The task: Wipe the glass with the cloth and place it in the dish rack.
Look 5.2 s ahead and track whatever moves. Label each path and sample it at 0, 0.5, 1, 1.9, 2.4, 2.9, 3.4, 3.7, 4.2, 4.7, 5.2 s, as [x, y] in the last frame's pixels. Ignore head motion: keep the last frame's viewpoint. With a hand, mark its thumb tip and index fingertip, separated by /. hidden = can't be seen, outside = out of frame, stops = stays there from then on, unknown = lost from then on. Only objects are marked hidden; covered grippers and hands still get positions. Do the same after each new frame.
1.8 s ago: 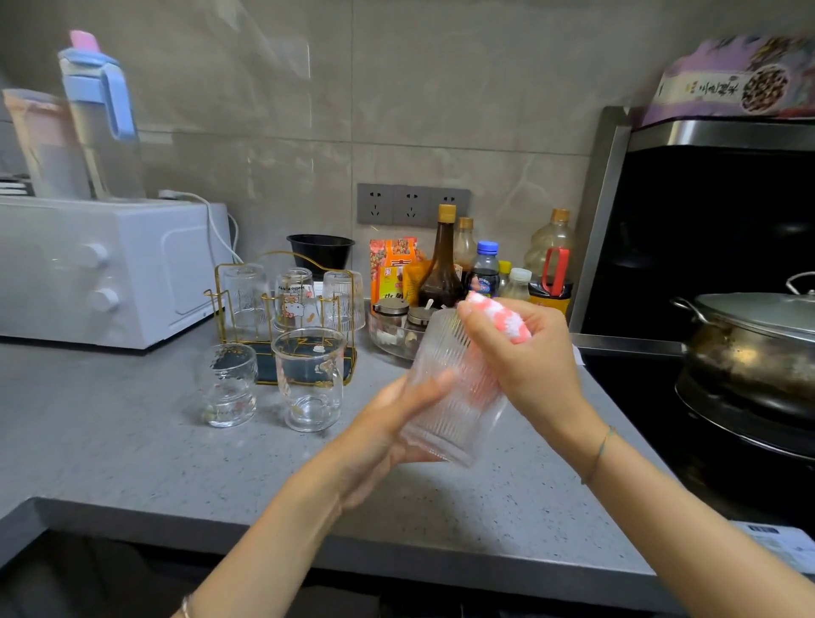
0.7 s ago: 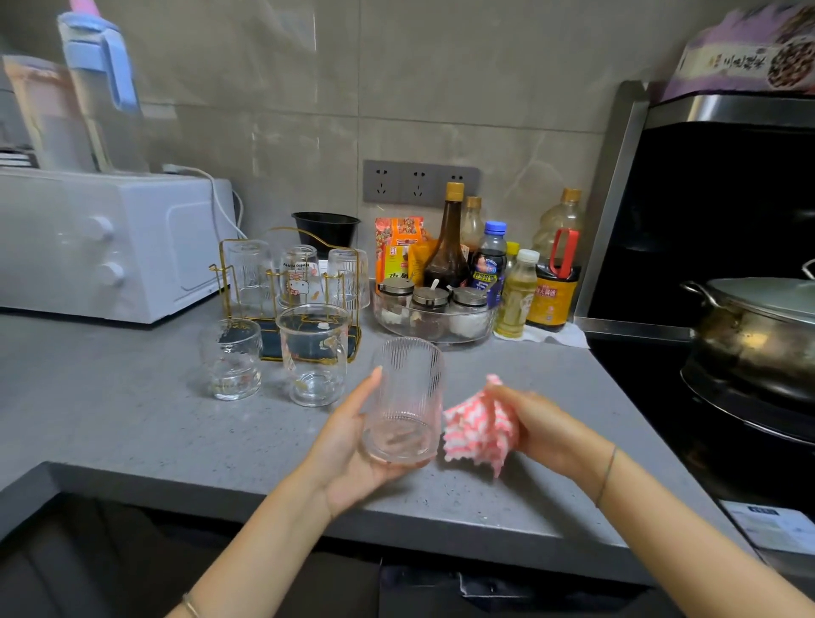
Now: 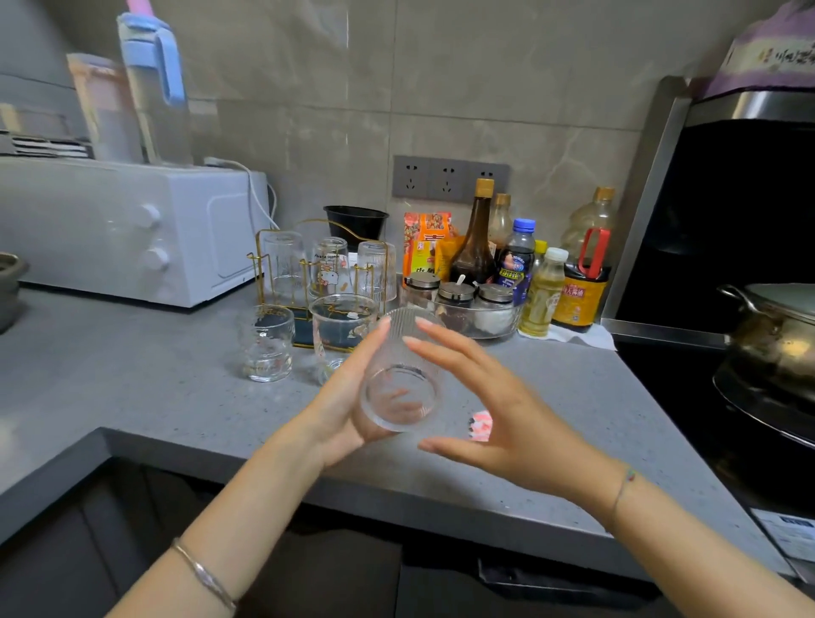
ribbed clear glass: [402, 371] [331, 317] [266, 219] [258, 269] [256, 283] stops
pink and white striped cloth: [483, 427] [483, 427] [483, 427] [483, 427] [483, 427] [483, 427] [483, 427] [483, 427] [483, 427] [510, 435] [516, 436]
left hand: [392, 323]/[424, 347] [258, 262]/[325, 323] [209, 317]/[201, 305] [220, 341]/[202, 328] [220, 341]/[201, 326] [221, 343]/[203, 327] [221, 340]/[204, 331] [246, 315]/[239, 295] [461, 394]/[462, 384] [483, 409]/[493, 408] [512, 418]/[511, 423]
right hand: [416, 440]/[405, 339] [316, 359]/[320, 265] [259, 210]/[275, 173] [245, 259]/[251, 236] [252, 266]/[254, 248] [254, 267]/[260, 246] [252, 271]/[258, 242] [310, 280]/[306, 255] [507, 399]/[498, 387] [511, 460]/[524, 447] [521, 465]/[528, 459]

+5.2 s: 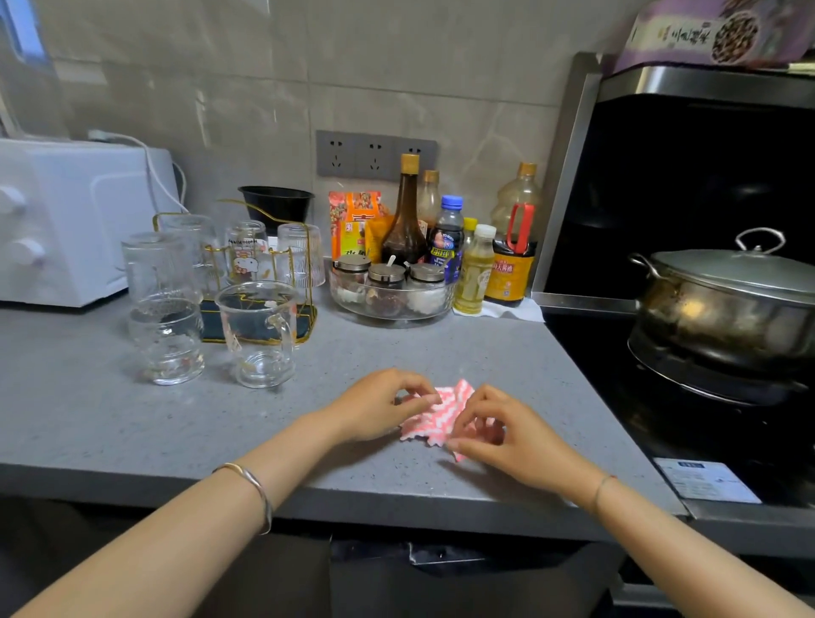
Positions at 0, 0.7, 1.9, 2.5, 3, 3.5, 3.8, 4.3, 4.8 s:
pink and white striped cloth: [442, 415] [440, 372] [424, 365] [408, 348] [444, 347] [449, 359] [422, 321] [418, 379] [442, 356]
left hand: [439, 398]/[439, 403] [473, 346]/[476, 334] [411, 313]/[425, 325] [417, 267]/[426, 273] [453, 342]/[434, 280] [421, 286]/[432, 294] [413, 245]/[423, 252] [403, 306]/[412, 317] [412, 341]/[428, 348]
right hand: [446, 445]/[453, 438] [484, 325]/[483, 329] [394, 349]/[403, 328] [421, 287]/[420, 281] [450, 268]/[461, 263] [471, 263]/[488, 250] [471, 266]/[483, 251] [462, 325]/[470, 311] [474, 358]/[480, 334]

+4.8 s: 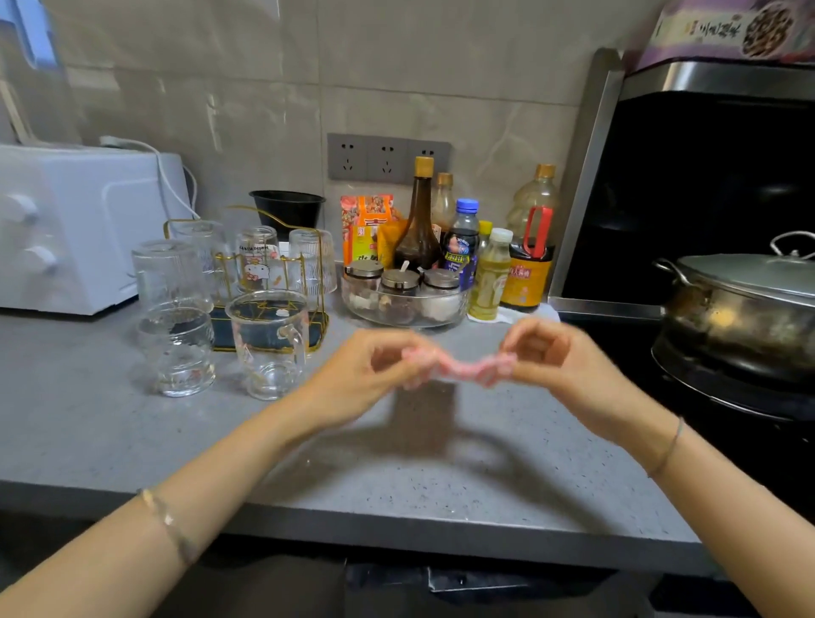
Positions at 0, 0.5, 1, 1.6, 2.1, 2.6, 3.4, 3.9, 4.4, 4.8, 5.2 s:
pink and white striped cloth: [461, 370] [444, 448] [441, 451] [456, 473] [452, 469] [433, 445] [436, 443] [433, 451] [438, 415] [435, 409] [439, 403]
left hand: [432, 357]/[449, 364] [429, 437]/[440, 446] [431, 433]/[435, 444] [459, 480]/[469, 479] [418, 401]/[419, 393] [418, 408]/[421, 394] [418, 487]/[420, 476] [402, 531]/[413, 479] [410, 380]/[413, 385] [410, 376]/[405, 368] [423, 394]/[417, 396]
right hand: [498, 375]/[504, 349] [482, 455]/[479, 429] [444, 408]/[452, 411] [470, 401]/[474, 401] [465, 399]/[472, 402] [448, 452]/[444, 447] [462, 505]/[462, 502] [464, 536]/[459, 509] [473, 391]/[469, 396] [458, 378]/[458, 376] [436, 435]/[432, 409]

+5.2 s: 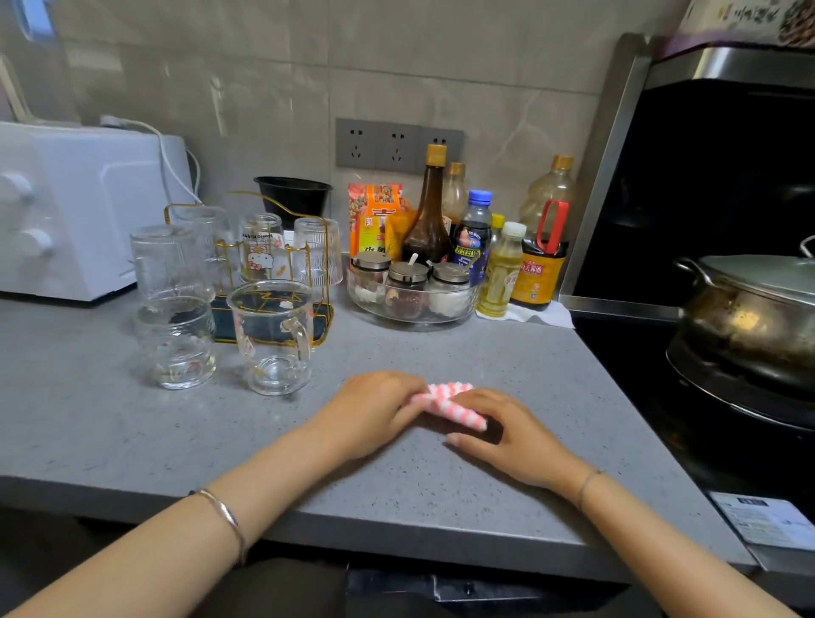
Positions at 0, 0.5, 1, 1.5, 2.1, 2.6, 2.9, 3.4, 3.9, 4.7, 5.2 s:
pink and white striped cloth: [448, 404] [373, 358] [310, 339] [354, 351] [423, 280] [474, 318] [494, 286] [468, 285] [419, 363] [419, 354] [489, 299]
small clear glass with narrow base: [178, 342] [178, 342] [178, 328] [179, 330] [402, 328] [456, 315] [451, 344] [433, 345] [411, 302] [405, 306] [423, 337]
left hand: [432, 394]/[425, 396] [338, 272]/[337, 255] [219, 353]/[143, 323] [202, 312]/[183, 314] [373, 286]/[446, 293] [421, 278]/[487, 281] [418, 300]/[477, 296] [416, 291]/[481, 294] [357, 259]/[422, 249] [369, 279]/[477, 304] [436, 289]/[468, 285]
right hand: [444, 438]/[440, 410] [371, 339]/[351, 343] [314, 317]/[292, 319] [363, 315]/[336, 320] [417, 295]/[399, 234] [451, 343]/[428, 271] [479, 306]/[460, 232] [443, 307]/[430, 218] [393, 403]/[359, 317] [402, 382]/[365, 303] [469, 312]/[461, 240]

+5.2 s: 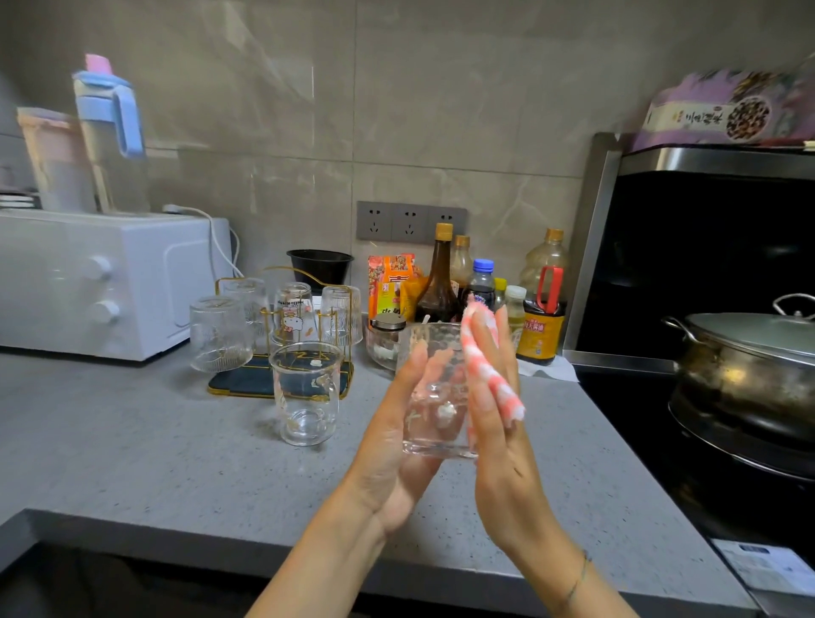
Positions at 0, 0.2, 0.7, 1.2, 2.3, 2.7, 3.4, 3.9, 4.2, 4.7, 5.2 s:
pink and white striped cloth: [488, 361] [442, 406] [480, 340] [431, 409] [450, 362] [452, 388] [483, 399] [517, 356] [444, 424] [475, 467] [465, 453]
small clear glass with narrow base: [439, 390] [427, 366] [442, 390] [420, 369] [424, 389] [418, 394] [428, 432] [420, 461] [422, 483] [442, 507] [425, 450]
left hand: [448, 354]/[473, 348] [421, 339]/[478, 356] [439, 348]/[484, 359] [398, 339]/[473, 366] [406, 352]/[461, 366] [399, 358]/[464, 378] [446, 419]/[458, 401] [428, 474]/[425, 399] [436, 480]/[442, 433] [444, 467]/[478, 461] [411, 427]/[411, 418]
right hand: [473, 371]/[466, 316] [432, 429]/[419, 357] [465, 350]/[452, 303] [416, 429]/[392, 365] [438, 369]/[427, 310] [438, 395]/[435, 331] [475, 380]/[463, 327] [533, 303]/[480, 307] [424, 372]/[404, 420] [455, 533]/[444, 510] [421, 507]/[414, 476]

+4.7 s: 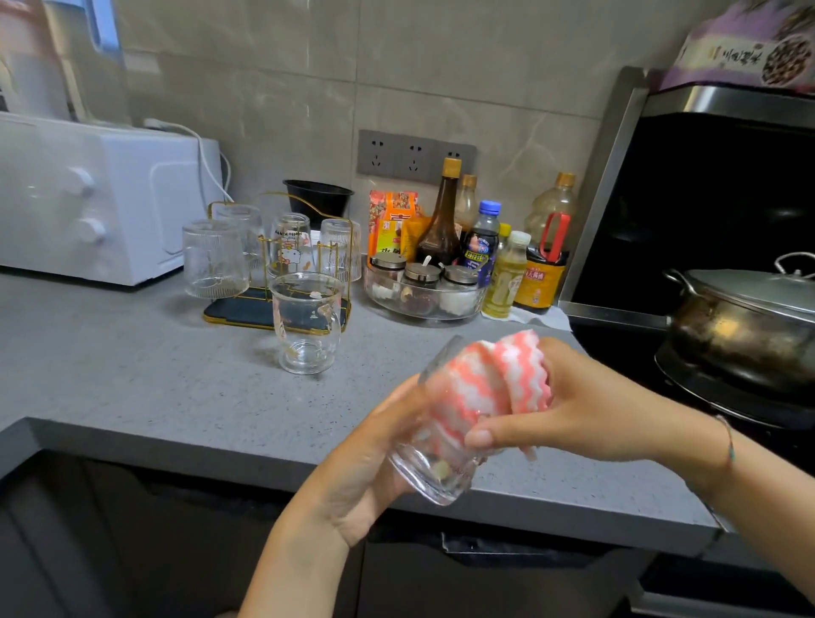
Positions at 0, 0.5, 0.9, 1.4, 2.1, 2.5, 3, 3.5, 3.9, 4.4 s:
pink and white striped cloth: [490, 382] [480, 369] [474, 378] [469, 373] [477, 375] [471, 378] [475, 375] [469, 377] [473, 361] [466, 364]
small clear glass with narrow base: [452, 420] [435, 371] [456, 378] [446, 370] [465, 379] [466, 372] [462, 377] [461, 367] [462, 365] [451, 358]
left hand: [460, 380]/[486, 384] [424, 346]/[420, 342] [447, 359]/[433, 336] [442, 355]/[421, 331] [459, 363]/[442, 337] [420, 314]/[458, 369] [442, 362]/[430, 322] [407, 307]/[438, 347] [443, 358]/[427, 304] [407, 309]/[426, 338]
right hand: [466, 441]/[458, 420] [433, 418]/[428, 389] [452, 361]/[439, 370] [435, 398]/[419, 390] [438, 429]/[433, 374] [456, 421]/[446, 398] [437, 438]/[421, 367] [433, 422]/[427, 394] [439, 406]/[424, 362] [411, 414]/[416, 389]

